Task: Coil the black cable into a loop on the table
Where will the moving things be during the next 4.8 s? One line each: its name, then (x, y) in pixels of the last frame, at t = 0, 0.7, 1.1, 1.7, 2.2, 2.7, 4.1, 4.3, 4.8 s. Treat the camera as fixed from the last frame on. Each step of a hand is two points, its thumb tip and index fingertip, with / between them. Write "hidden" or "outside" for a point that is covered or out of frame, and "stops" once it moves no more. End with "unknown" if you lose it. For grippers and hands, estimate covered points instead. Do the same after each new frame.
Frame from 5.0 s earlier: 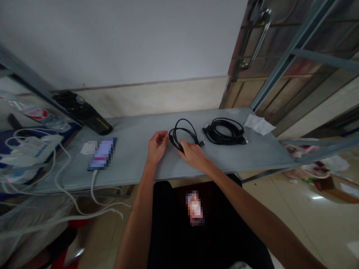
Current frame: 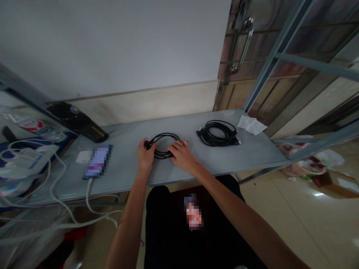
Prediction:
black cable: (219, 132) (219, 132) (219, 132) (219, 132) (219, 132) (219, 132) (219, 132) (221, 130) (242, 100)
right hand: (173, 155)/(168, 153) (183, 145)/(176, 136) (181, 142)/(177, 135) (212, 145)/(216, 134) (215, 145)/(217, 140) (215, 144)/(218, 140) (219, 142)/(219, 141) (221, 141)/(221, 139) (249, 101)/(248, 107)

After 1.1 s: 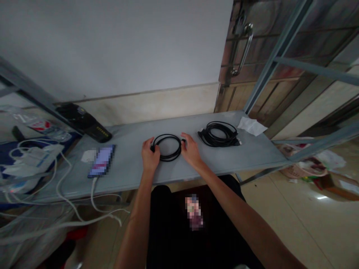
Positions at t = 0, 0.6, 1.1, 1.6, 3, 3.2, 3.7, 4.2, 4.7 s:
black cable: (220, 132) (220, 132) (220, 132) (220, 132) (220, 132) (222, 131) (242, 101) (181, 133) (179, 140)
left hand: (157, 146)/(155, 139) (167, 146)/(169, 142) (180, 154)/(176, 155) (178, 152)/(178, 149) (178, 151)/(174, 146) (178, 151)/(174, 146) (177, 151)/(174, 145) (174, 149)/(173, 144) (167, 153)/(171, 146)
right hand: (183, 142)/(179, 136) (213, 145)/(218, 135) (216, 146)/(218, 141) (216, 145)/(219, 140) (220, 142)/(220, 141) (222, 141)/(222, 140) (249, 103)/(248, 108) (179, 137)/(180, 135) (162, 174)/(165, 152)

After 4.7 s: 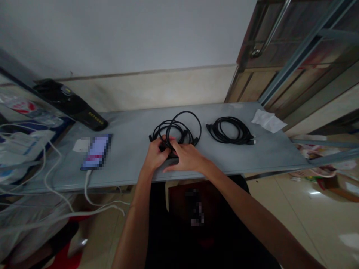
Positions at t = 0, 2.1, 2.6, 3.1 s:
black cable: (183, 133) (242, 113) (252, 137) (175, 136)
left hand: (169, 148)/(174, 140) (133, 131)/(137, 138) (147, 129)/(157, 135) (156, 133)/(160, 134)

